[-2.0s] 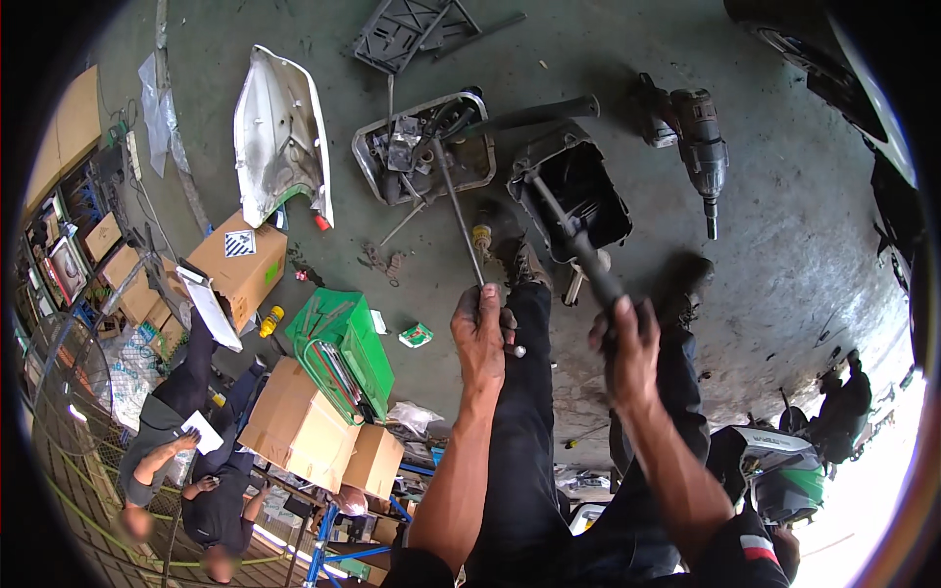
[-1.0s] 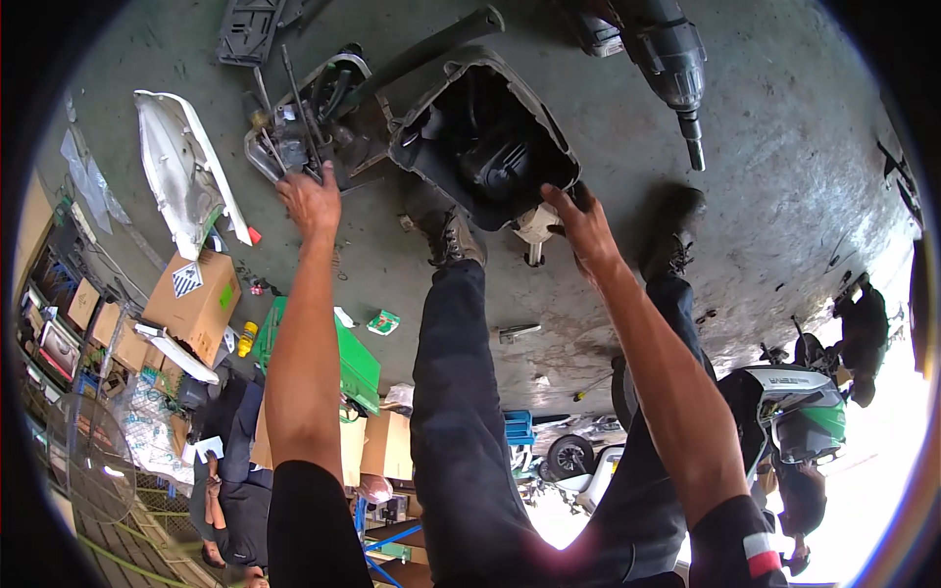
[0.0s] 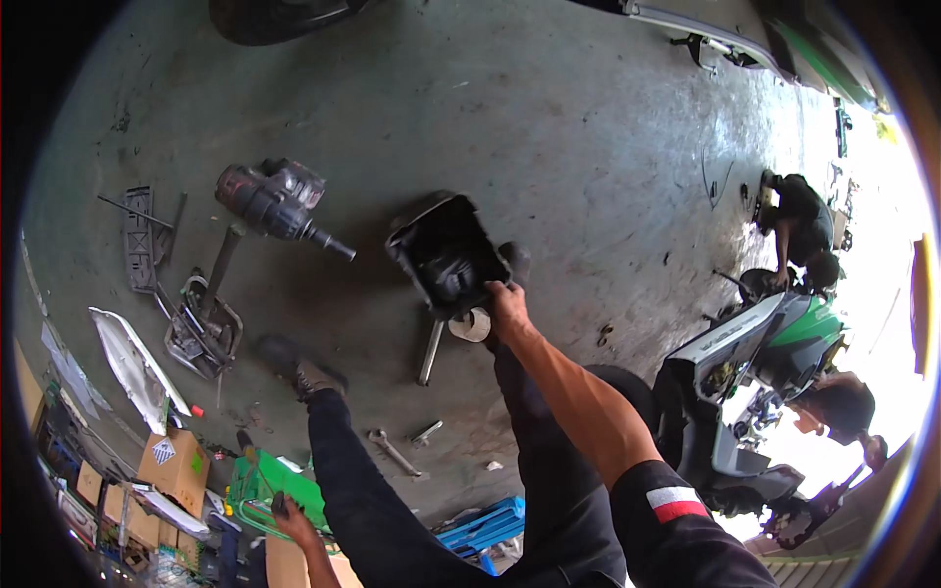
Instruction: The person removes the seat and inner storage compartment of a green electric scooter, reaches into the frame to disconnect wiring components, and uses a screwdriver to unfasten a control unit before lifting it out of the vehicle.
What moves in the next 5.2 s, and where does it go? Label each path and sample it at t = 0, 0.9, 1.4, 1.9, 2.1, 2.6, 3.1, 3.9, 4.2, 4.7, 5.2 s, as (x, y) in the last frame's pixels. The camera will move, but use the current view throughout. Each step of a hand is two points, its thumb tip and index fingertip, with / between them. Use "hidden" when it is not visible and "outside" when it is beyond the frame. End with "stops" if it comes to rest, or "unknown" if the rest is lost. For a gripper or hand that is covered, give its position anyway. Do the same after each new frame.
yellow and black screwdriver: (250, 454) hidden hidden hidden hidden outside (816, 496) hidden hidden hidden hidden
dark-handled metal tool: hidden hidden hidden (463, 345) (464, 365) (467, 474) hidden hidden hidden hidden hidden
black plastic container with white cap: (447, 256) outside outside outside outside outside outside hidden hidden hidden hidden
left hand: (285, 497)/(280, 492) (331, 371)/(313, 365) (326, 376)/(306, 367) (364, 528)/(353, 519) (334, 541)/(329, 532) outside unknown
right hand: (489, 280)/(486, 280) (575, 14)/(566, 6) (461, 340)/(462, 330) (453, 352)/(457, 346) (452, 373)/(457, 364) (447, 525)/(457, 473) (769, 489)/(796, 455) unknown

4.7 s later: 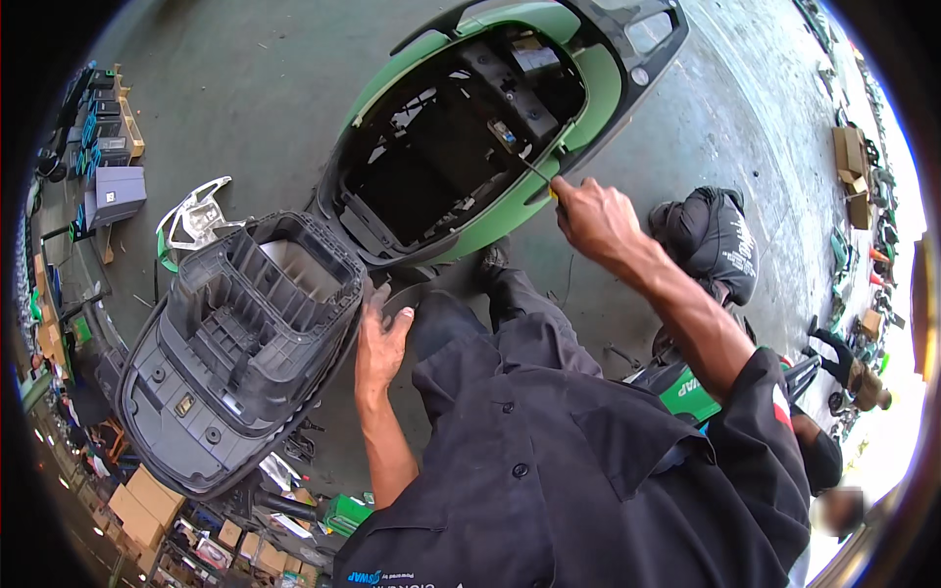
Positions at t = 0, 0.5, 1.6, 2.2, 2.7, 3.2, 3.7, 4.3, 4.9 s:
yellow and black screwdriver: (554, 188) (540, 198) (516, 163) (542, 171) (562, 204) (549, 199) (536, 194) (527, 186) (527, 129)
left hand: (404, 310)/(374, 281) (375, 291)/(346, 272) (402, 295)/(395, 276) (491, 198)/(502, 205) (551, 178)/(558, 193) (544, 180)/(551, 196) (538, 179)/(541, 190) (476, 178)/(492, 179) (499, 120)/(488, 144)
right hand: (564, 213)/(559, 190) (543, 222)/(544, 195) (511, 145)/(509, 124) (556, 189)/(539, 177) (566, 254)/(536, 246) (533, 248)/(511, 238) (534, 254)/(504, 237) (548, 184)/(544, 185) (531, 83)/(515, 102)

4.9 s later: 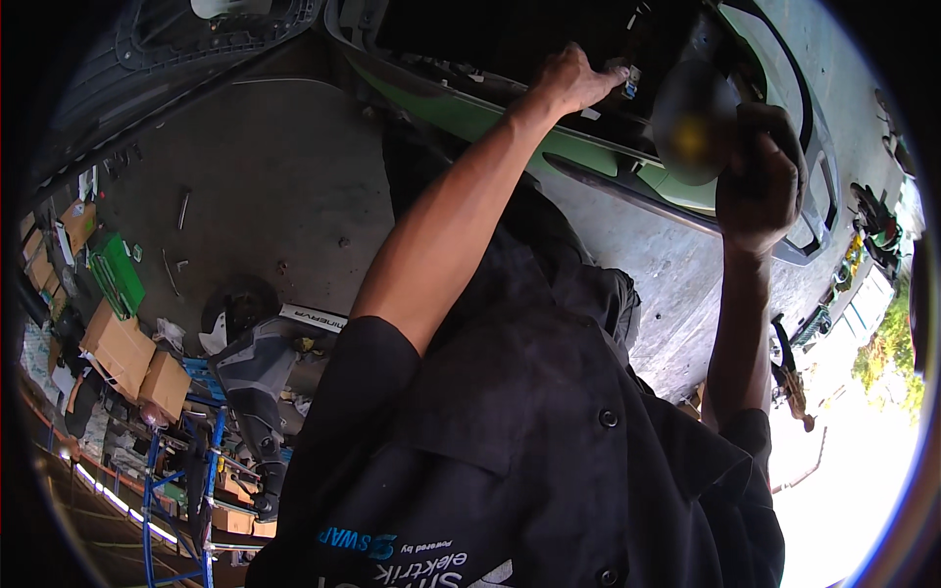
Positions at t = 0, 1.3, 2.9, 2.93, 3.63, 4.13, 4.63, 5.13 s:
yellow and black screwdriver: (692, 140) (803, 354) hidden hidden hidden (826, 151) (792, 153) (778, 135)
grey control unit with white label: hidden (732, 104) (732, 83) (733, 78) (725, 110) (707, 106) (721, 95) (740, 106)
white wiring connector: hidden hidden hidden hidden (742, 94) (733, 86) (724, 80) hidden
left hand: (625, 73)/(577, 67) (718, 113)/(713, 62) (740, 102)/(685, 46) (745, 97)/(682, 46) (676, 145)/(671, 65) (681, 143)/(694, 60) (698, 118)/(705, 49) (722, 139)/(714, 58)
right hand: (770, 145)/(725, 116) (858, 385)/(856, 348) (801, 278)/(778, 260) (800, 278)/(778, 260) (760, 101)/(755, 82) (721, 89)/(720, 68) (731, 92)/(728, 82) (729, 95)/(710, 73)

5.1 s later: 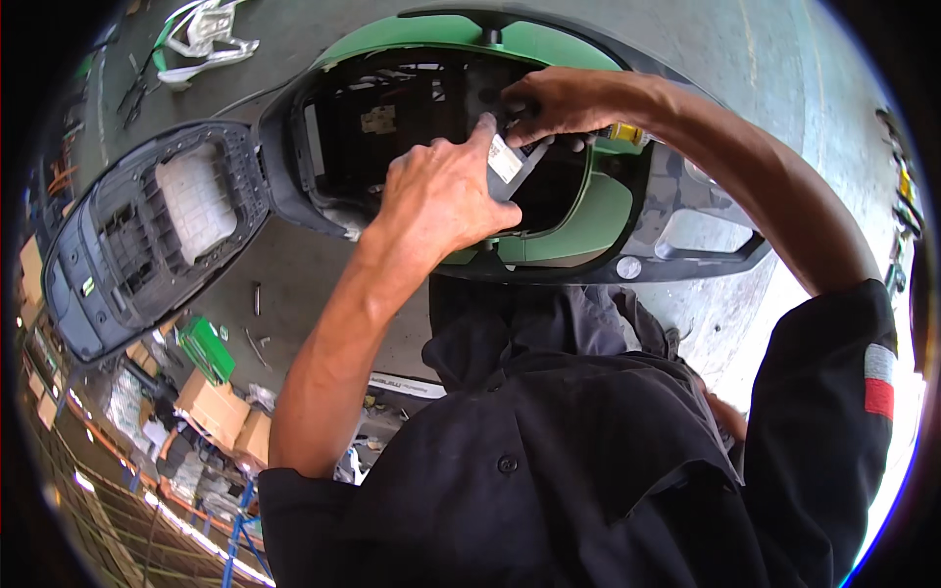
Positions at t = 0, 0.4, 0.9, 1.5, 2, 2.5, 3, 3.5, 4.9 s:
yellow and black screwdriver: (625, 134) (627, 125) (628, 120) (625, 99) (618, 95) (611, 90) (603, 113) (598, 115) (592, 122)
grey control unit with white label: (509, 159) (529, 166) (531, 170) (532, 162) (528, 158) (470, 115) (460, 102) (447, 93) (364, 159)
white wiring connector: hidden hidden hidden hidden (532, 123) (509, 106) (484, 88) (484, 83) (514, 128)
left hand: (496, 208)/(482, 120) (524, 209)/(501, 128) (532, 204)/(502, 129) (535, 195)/(505, 126) (536, 197)/(491, 123) (438, 82)/(389, 60) (466, 53)/(444, 46) (467, 44)/(427, 33) (335, 163)/(330, 156)
right hand: (512, 146)/(516, 120) (523, 142)/(516, 127) (523, 139)/(513, 122) (529, 129)/(519, 117) (544, 120)/(519, 109) (502, 84)/(510, 85) (490, 75)/(515, 100) (490, 64)/(491, 88) (506, 70)/(512, 73)

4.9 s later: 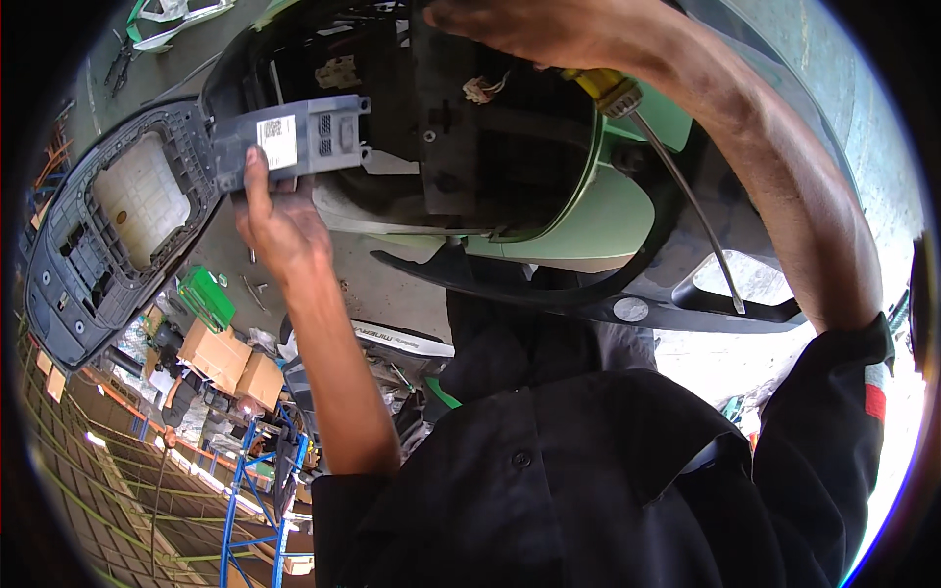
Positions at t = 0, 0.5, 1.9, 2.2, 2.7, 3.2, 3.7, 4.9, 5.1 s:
yellow and black screwdriver: (607, 88) (609, 92) (627, 89) (624, 93) (619, 94) (601, 89) (585, 89) (644, 83) (635, 79)
grey control unit with white label: (291, 140) (339, 113) (412, 127) (484, 141) (492, 149) (496, 150) (471, 124) hidden hidden
left hand: (249, 155)/(252, 141) (298, 114)/(311, 96) (400, 138)/(408, 115) (415, 147)/(425, 122) (420, 167)/(433, 128) (428, 170)/(441, 130) (401, 124)/(434, 112) (523, 237)/(489, 193) (555, 231)/(499, 166)
right hand: (456, 3)/(477, 7) (484, 31)/(489, 27) (506, 34)/(512, 26) (511, 30)/(509, 20) (494, 35)/(495, 22) (446, 12)/(464, 26) (445, 13)/(455, 31) (486, 21)/(516, 32) outside/(505, 7)

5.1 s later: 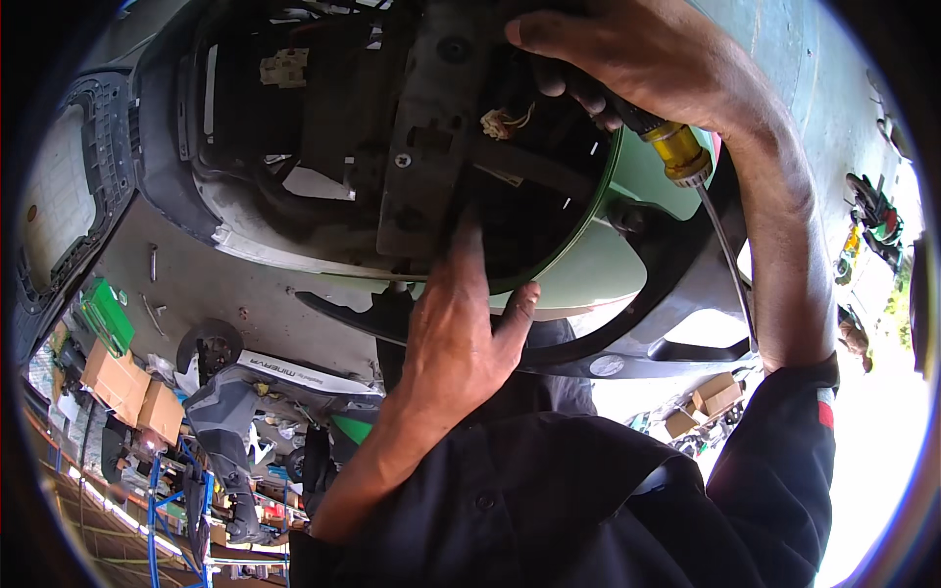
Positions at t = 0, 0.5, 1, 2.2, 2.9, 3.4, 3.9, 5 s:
yellow and black screwdriver: (678, 151) hidden hidden hidden hidden hidden (702, 414) (677, 390)
white wiring connector: (500, 123) (528, 108) (540, 102) hidden hidden hidden hidden hidden
left hand: (526, 284)/(474, 208) (534, 277)/(471, 186) (540, 272)/(480, 191) (546, 271)/(484, 186) (551, 264)/(483, 181) (560, 266)/(501, 190) (345, 181)/(379, 181) (351, 103)/(343, 81)
right hand: (546, 13)/(549, 31) (551, 103)/(532, 85) (569, 97)/(534, 67) (558, 90)/(512, 80) (565, 72)/(562, 73) (606, 99)/(608, 74) (759, 320)/(751, 307) (729, 375)/(752, 362)

